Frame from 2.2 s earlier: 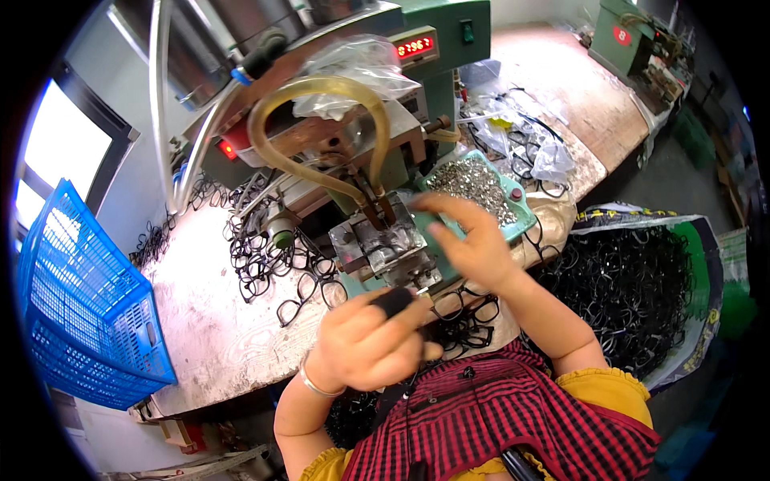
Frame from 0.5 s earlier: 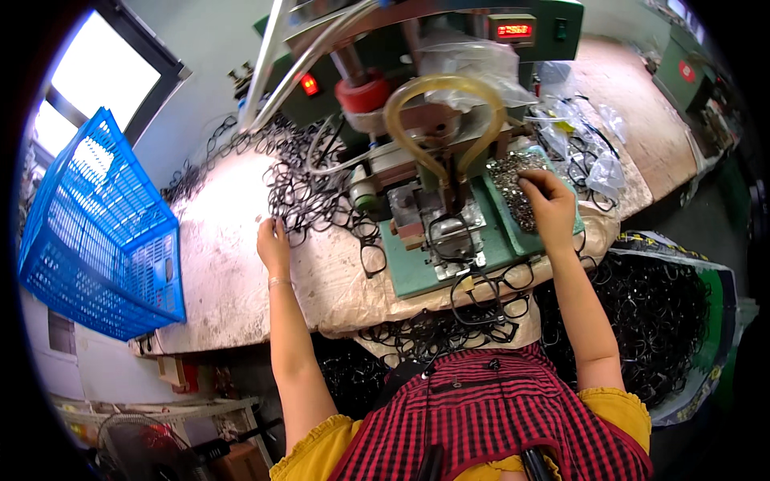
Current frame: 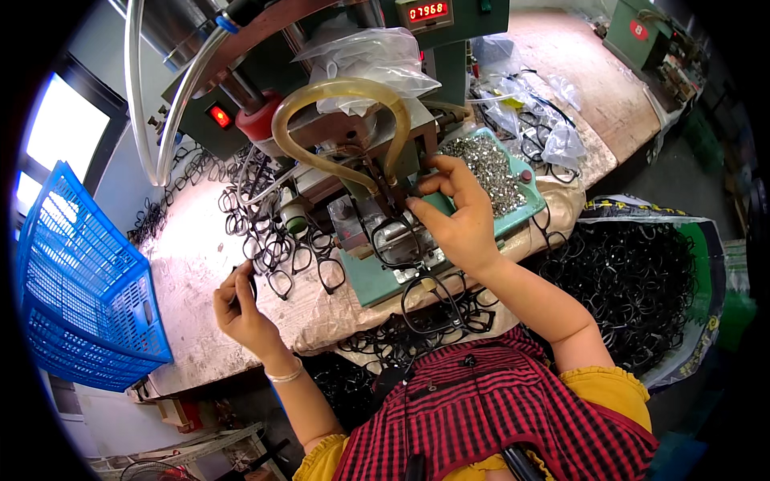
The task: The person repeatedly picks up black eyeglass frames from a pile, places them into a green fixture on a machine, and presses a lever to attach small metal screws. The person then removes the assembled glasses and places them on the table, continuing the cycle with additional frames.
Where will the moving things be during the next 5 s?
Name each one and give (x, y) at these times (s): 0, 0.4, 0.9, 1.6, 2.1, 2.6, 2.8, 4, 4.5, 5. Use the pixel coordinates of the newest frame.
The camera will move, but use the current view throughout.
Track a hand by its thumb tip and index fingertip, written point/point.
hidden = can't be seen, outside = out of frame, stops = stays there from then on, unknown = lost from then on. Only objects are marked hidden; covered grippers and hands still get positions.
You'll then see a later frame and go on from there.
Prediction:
black eyeglass frame: (250, 274) (412, 298) (412, 270) (414, 280) (414, 280) (414, 280) (414, 280) hidden hidden hidden
black eyeglass frame: hidden hidden (275, 271) (275, 271) (273, 256) (246, 268) (272, 221) (292, 271) (263, 222) (249, 259)
left hand: (241, 275)/(245, 290) (439, 316)/(411, 329) (456, 298)/(437, 304) (257, 267)/(254, 264) (285, 261)/(273, 261) (248, 275)/(248, 261) (283, 239)/(276, 224) (283, 272)/(285, 260) (249, 233)/(250, 214) (260, 256)/(258, 238)
right hand: (414, 206)/(423, 163) (413, 220)/(410, 171) (458, 175)/(459, 168) (468, 165)/(467, 156) (496, 192)/(495, 183) (408, 202)/(415, 162) (402, 210)/(409, 164) (438, 189)/(435, 177) (394, 214)/(403, 176) (397, 209)/(405, 172)

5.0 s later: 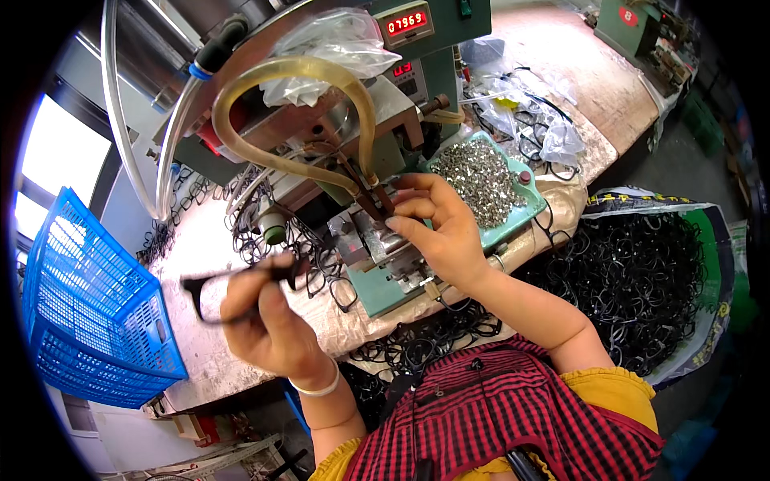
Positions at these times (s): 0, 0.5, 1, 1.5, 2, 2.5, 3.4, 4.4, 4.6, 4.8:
black eyeglass frame: (250, 284) (312, 306) (409, 284) (411, 294) (411, 294) (411, 294) (411, 294) hidden hidden hidden
black eyeglass frame: hidden hidden hidden hidden (273, 241) (256, 257) (249, 285) (406, 278) (411, 287) (411, 287)
left hand: (262, 279)/(259, 262) (317, 310)/(317, 298) (417, 298)/(425, 280) (318, 331)/(306, 324) (290, 238)/(284, 241) (266, 256)/(263, 249) (233, 265)/(247, 244) (415, 256)/(439, 267) (366, 313)/(370, 310) (248, 326)/(242, 323)
right hand: (394, 222)/(400, 184) (413, 245)/(404, 222) (490, 187)/(489, 180) (514, 177)/(513, 166) (475, 172)/(473, 162) (428, 208)/(431, 172) (398, 221)/(402, 177) (462, 192)/(459, 183) (480, 174)/(475, 167) (478, 174)/(474, 166)

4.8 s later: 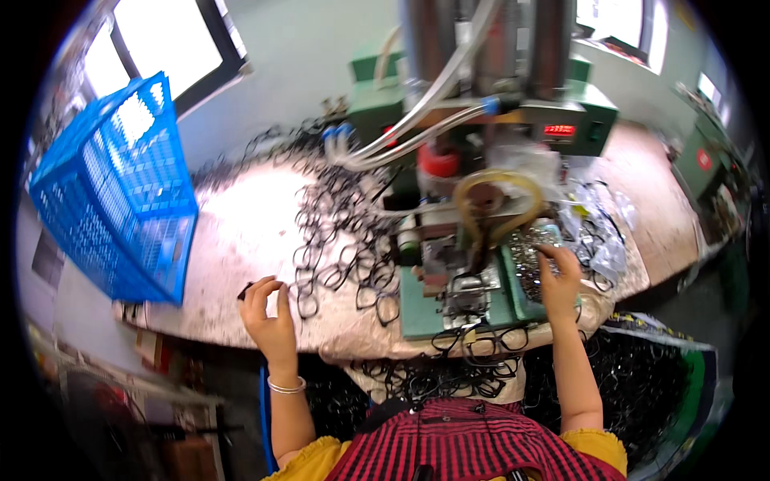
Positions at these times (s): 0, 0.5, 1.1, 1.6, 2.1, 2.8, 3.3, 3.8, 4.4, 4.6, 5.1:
black eyeglass frame: (306, 296) (306, 268) (344, 262) (444, 326) (477, 317) (483, 320) (483, 320) (483, 320) hidden hidden hidden
black eyeglass frame: hidden hidden hidden (334, 291) (334, 291) (309, 287) (338, 265) (368, 325) (477, 316) (470, 312) (470, 320)
left hand: (290, 292)/(287, 286) (311, 286)/(313, 280) (332, 263)/(336, 256) (447, 311)/(457, 302) (464, 327)/(477, 321) (312, 294)/(314, 287) (333, 261)/(332, 262) (353, 325)/(361, 314) (469, 328)/(482, 318) (445, 344)/(452, 331) (325, 245)/(323, 233)
right hand: (541, 257)/(541, 249) (566, 287)/(569, 281) (483, 265)/(500, 235) (510, 272)/(515, 251) (510, 248)/(514, 240) (545, 265)/(546, 260) (500, 264)/(505, 248) (481, 269)/(498, 235) (521, 275)/(523, 265) (541, 257)/(544, 250) (536, 248)/(538, 240)

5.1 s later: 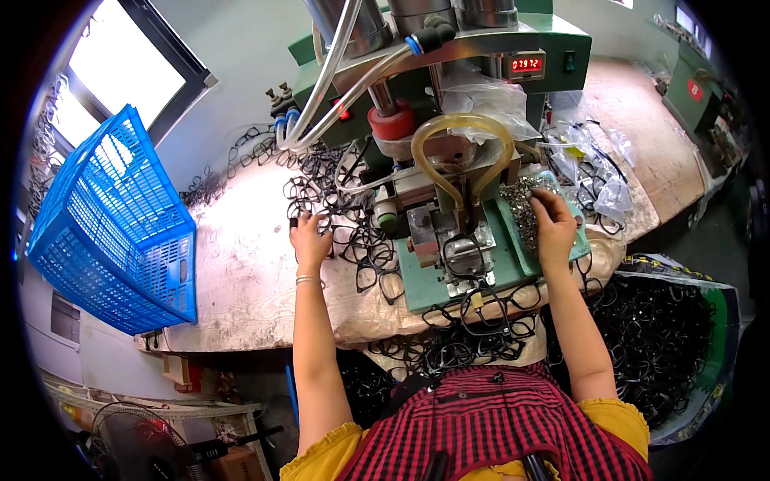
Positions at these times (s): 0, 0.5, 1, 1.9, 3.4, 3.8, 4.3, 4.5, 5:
black eyeglass frame: (310, 219) (311, 248) (328, 237) (469, 282) (470, 288) hidden hidden hidden hidden
black eyeglass frame: hidden hidden hidden hidden (339, 241) (434, 309) (470, 288) stops
left hand: (326, 233)/(321, 221) (317, 258)/(314, 250) (324, 251)/(320, 238) (462, 308)/(464, 297) (331, 249)/(337, 239) (442, 302)/(441, 294) (466, 300)/(474, 292) (347, 276)/(342, 267) (355, 246)/(353, 240)
right hand: (537, 201)/(538, 193) (544, 240)/(543, 230) (475, 227)/(487, 193) (535, 212)/(535, 203) (481, 228)/(498, 187) (509, 233)/(507, 202) (539, 221)/(545, 213) (576, 226)/(573, 223) (566, 232)/(568, 224)

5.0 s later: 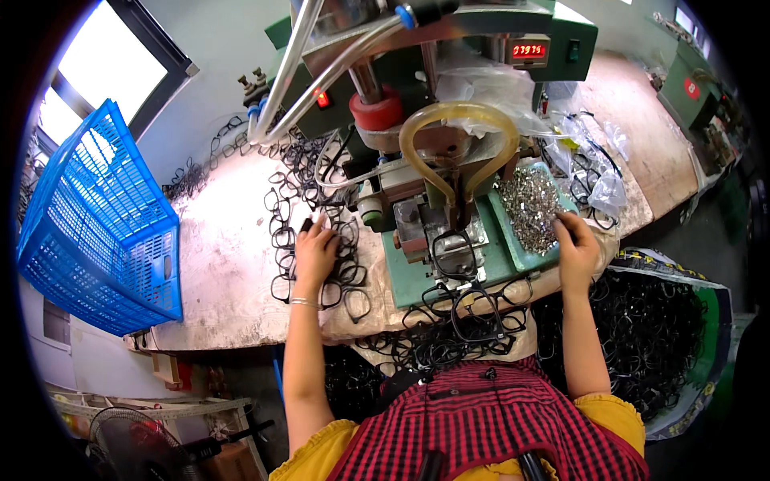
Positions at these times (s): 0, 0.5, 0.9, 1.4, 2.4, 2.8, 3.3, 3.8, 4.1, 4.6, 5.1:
black eyeglass frame: (318, 231) (312, 224) (331, 256) (469, 282) (467, 289) (467, 289) (467, 289) hidden hidden hidden hidden
black eyeglass frame: hidden hidden hidden hidden (323, 244) (306, 246) (319, 279) (458, 282) (455, 282) (464, 285) (464, 285)
left hand: (338, 238)/(335, 232) (317, 223)/(318, 227) (317, 264)/(318, 257) (469, 297)/(472, 286) (346, 258)/(340, 252) (296, 241)/(313, 238) (303, 259)/(341, 267) (467, 257)/(477, 279) (460, 266)/(476, 289) (335, 294)/(337, 288) (342, 225)/(333, 221)
right hand: (558, 224)/(560, 216) (485, 216)/(493, 192) (465, 221)/(481, 182) (535, 224)/(537, 214) (540, 184)/(539, 178) (539, 231)/(538, 219) (464, 223)/(477, 186) (533, 220)/(536, 210) (516, 212)/(517, 200) (553, 209)/(552, 201) (537, 215)/(537, 205)

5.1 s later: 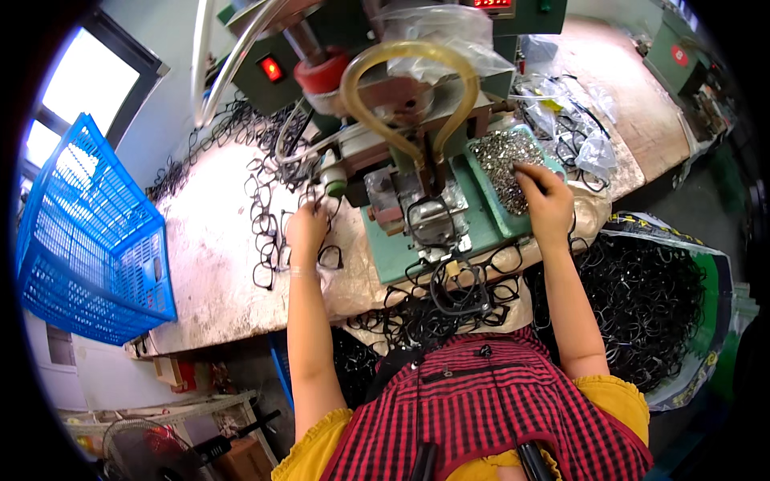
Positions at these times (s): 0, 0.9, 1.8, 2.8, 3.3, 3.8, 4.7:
black eyeglass frame: (313, 212) (333, 236) (449, 262) (449, 262) (449, 262) hidden hidden
black eyeglass frame: hidden hidden hidden (313, 229) (341, 324) (443, 244) (447, 242)
left hand: (319, 208)/(310, 204) (344, 240)/(345, 227) (267, 280)/(261, 267) (309, 219)/(311, 218) (347, 337)/(342, 323) (444, 273)/(456, 255) (286, 219)/(285, 224)
right hand: (518, 178)/(517, 167) (451, 205)/(452, 161) (541, 177)/(542, 174) (450, 184)/(456, 161) (441, 201)/(448, 159) (520, 181)/(525, 176) (529, 185)/(529, 180)

